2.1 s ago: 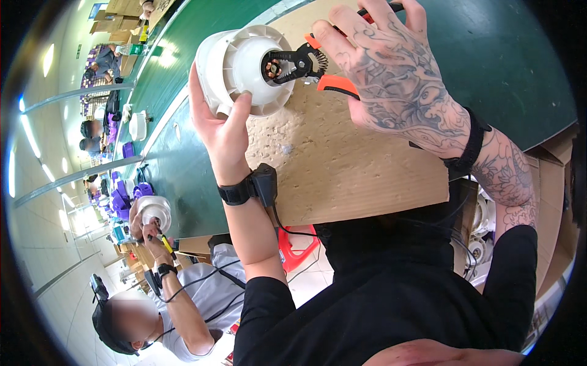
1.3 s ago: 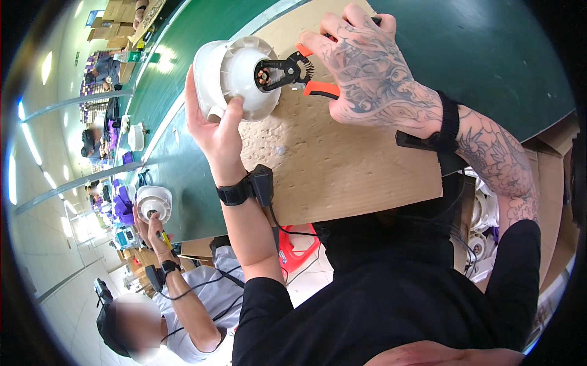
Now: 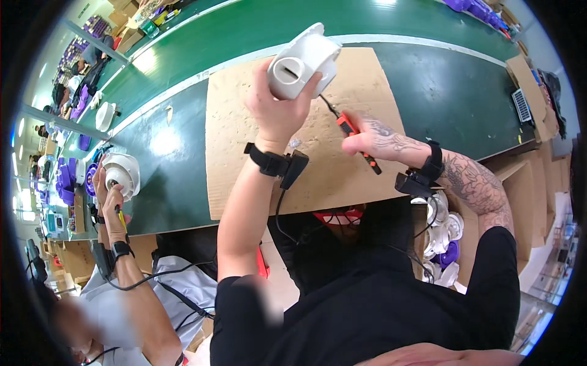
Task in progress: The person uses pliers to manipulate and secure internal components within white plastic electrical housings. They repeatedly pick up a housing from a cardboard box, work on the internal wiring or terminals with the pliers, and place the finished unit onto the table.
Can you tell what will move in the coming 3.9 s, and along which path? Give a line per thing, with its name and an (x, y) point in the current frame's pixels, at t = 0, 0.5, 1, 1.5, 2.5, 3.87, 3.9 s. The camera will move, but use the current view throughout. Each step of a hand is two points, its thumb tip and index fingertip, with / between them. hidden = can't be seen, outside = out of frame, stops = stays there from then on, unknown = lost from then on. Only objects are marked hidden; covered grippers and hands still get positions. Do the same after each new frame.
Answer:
white plastic motor housing: (305, 62) (302, 62) (272, 63) (321, 94) (316, 95) stops
orange-handled pliers: (349, 128) (347, 113) (377, 118) (391, 95) (360, 84) (375, 92) (375, 91)
left hand: (316, 72)/(282, 60) (314, 72)/(284, 52) (245, 55)/(246, 53) (298, 67)/(308, 72) (303, 68)/(307, 73) (316, 70)/(299, 68) (315, 70)/(298, 68)
right hand: (342, 146)/(344, 132) (350, 131)/(353, 132) (391, 148)/(377, 116) (421, 112)/(389, 61) (385, 97)/(365, 59) (408, 112)/(380, 73) (407, 113)/(379, 73)

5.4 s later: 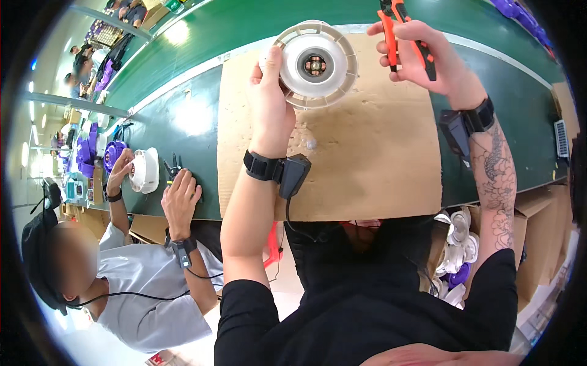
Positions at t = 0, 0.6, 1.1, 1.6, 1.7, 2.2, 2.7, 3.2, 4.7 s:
white plastic motor housing: (314, 65) (317, 71) (297, 75) (303, 78) (305, 77) (315, 76) (315, 74) (313, 75) (310, 64)
orange-handled pliers: (400, 22) (376, 34) (366, 64) (357, 67) (358, 67) (362, 67) (363, 67) (358, 71) (380, 73)
left hand: (274, 49)/(282, 48) (277, 49)/(294, 42) (275, 50)/(269, 50) (283, 51)/(279, 53) (288, 49)/(281, 54) (296, 48)/(291, 53) (298, 47)/(290, 52) (296, 48)/(290, 53) (312, 45)/(286, 45)
right hand: (394, 47)/(370, 36) (390, 69)/(379, 31) (396, 86)/(373, 42) (393, 94)/(350, 45) (394, 91)/(353, 41) (404, 81)/(363, 42) (406, 89)/(366, 41) (401, 87)/(358, 43) (412, 93)/(393, 60)

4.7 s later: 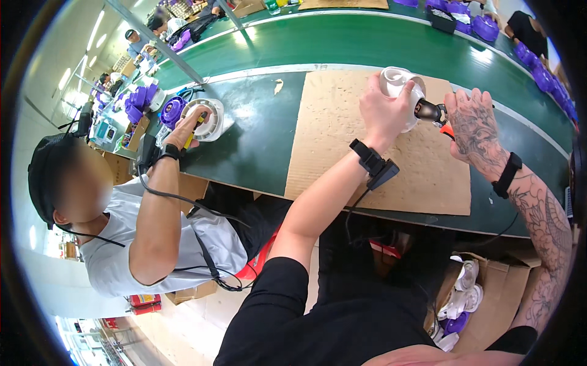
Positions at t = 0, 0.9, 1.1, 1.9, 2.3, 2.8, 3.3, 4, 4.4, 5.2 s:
white plastic motor housing: (404, 96) (409, 93) (405, 91) (387, 85) (392, 86) (383, 77) (387, 81) (388, 80) (391, 83) (386, 88)
orange-handled pliers: (448, 117) (441, 119) (441, 113) (464, 86) (460, 99) (436, 109) (432, 114) stops
left hand: (410, 83)/(390, 77) (421, 79)/(397, 66) (414, 76)/(391, 68) (362, 67)/(366, 66) (365, 64)/(369, 58) (369, 72)/(360, 66) (387, 82)/(365, 70) (390, 83)/(367, 71) (396, 80)/(373, 69) (375, 74)/(364, 73)
right hand: (465, 137)/(458, 110) (448, 148)/(453, 116) (451, 136)/(454, 105) (460, 99)/(447, 84) (456, 114)/(455, 98) (442, 127)/(446, 98) (439, 139)/(441, 104) (435, 139)/(440, 112) (435, 137)/(438, 104) (438, 138)/(441, 104)

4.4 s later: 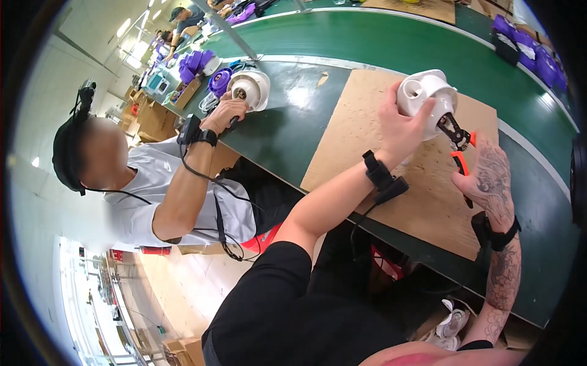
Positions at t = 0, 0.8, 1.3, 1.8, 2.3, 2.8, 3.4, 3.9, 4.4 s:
white plastic motor housing: (427, 102) (424, 106) (426, 103) (425, 101) (427, 101) (425, 101) (424, 102) (379, 76) (431, 121)
orange-handled pliers: (466, 149) (464, 148) (462, 149) (459, 150) (458, 150) (453, 151) (450, 153) (456, 142) (483, 141)
left hand: (432, 100)/(411, 83) (413, 88)/(404, 85) (423, 96)/(407, 84) (424, 100)/(403, 83) (429, 102)/(407, 82) (427, 102)/(407, 81) (429, 100)/(407, 81) (370, 63)/(362, 58) (417, 90)/(422, 92)
right hand: (462, 172)/(475, 138) (463, 174)/(478, 138) (457, 176)/(474, 141) (453, 177)/(470, 151) (454, 178)/(468, 150) (447, 178)/(463, 152) (439, 178)/(453, 164) (442, 155)/(449, 159) (486, 136)/(473, 131)

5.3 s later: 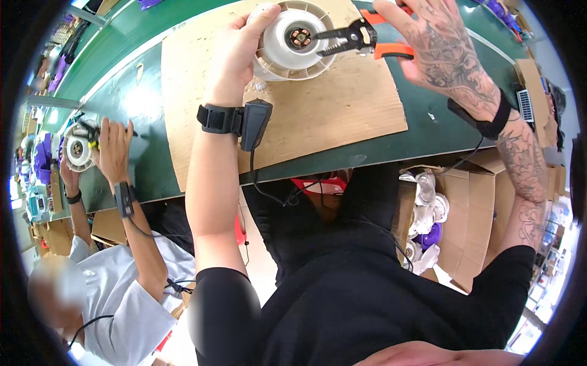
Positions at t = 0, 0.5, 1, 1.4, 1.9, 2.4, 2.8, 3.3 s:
white plastic motor housing: (293, 39) (291, 39) (284, 40) (294, 34) (293, 27) (292, 21) (291, 22) (285, 30)
orange-handled pliers: (379, 34) (341, 23) (330, 22) (346, 21) (358, 20) (357, 16) (361, 19) (357, 45)
left hand: (269, 11)/(271, 15) (266, 12)/(269, 18) (261, 13)/(263, 18) (277, 14)/(272, 22) (288, 19)/(266, 13) (293, 20)/(264, 8) stops
right hand: (400, 49)/(386, 11) (381, 44)/outside (362, 51)/outside (367, 46)/(359, 3) (375, 49)/(378, 10) (378, 40)/outside (377, 47)/outside (365, 71)/(368, 31)

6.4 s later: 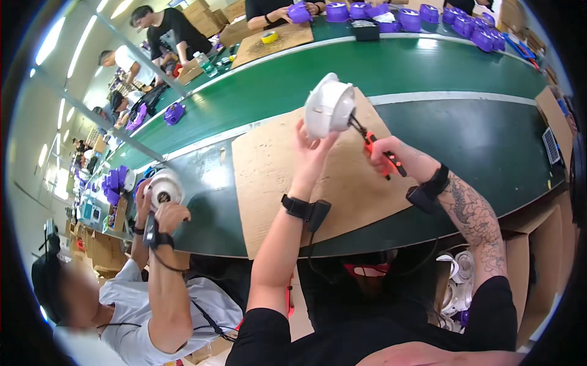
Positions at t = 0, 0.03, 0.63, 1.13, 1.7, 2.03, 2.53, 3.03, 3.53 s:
white plastic motor housing: (330, 106) (330, 106) (299, 117) (322, 127) (326, 130) (323, 131) (329, 135) stops
orange-handled pliers: (372, 143) (373, 143) (378, 167) (386, 143) (389, 138) (381, 152) (422, 155) (420, 149) (387, 142)
left hand: (336, 134)/(311, 116) (338, 134)/(314, 115) (301, 126)/(291, 122) (299, 128)/(307, 123) (303, 129)/(310, 124) (301, 129)/(309, 124) (299, 132)/(313, 123) (303, 129)/(310, 125) (304, 129)/(312, 127)
right hand: (377, 154)/(385, 161) (378, 154)/(386, 162) (385, 163)/(374, 187) (380, 153)/(373, 157) (381, 155)/(371, 144) (373, 177)/(362, 152) (433, 168)/(387, 164) (429, 111)/(406, 115) (409, 116)/(394, 121)

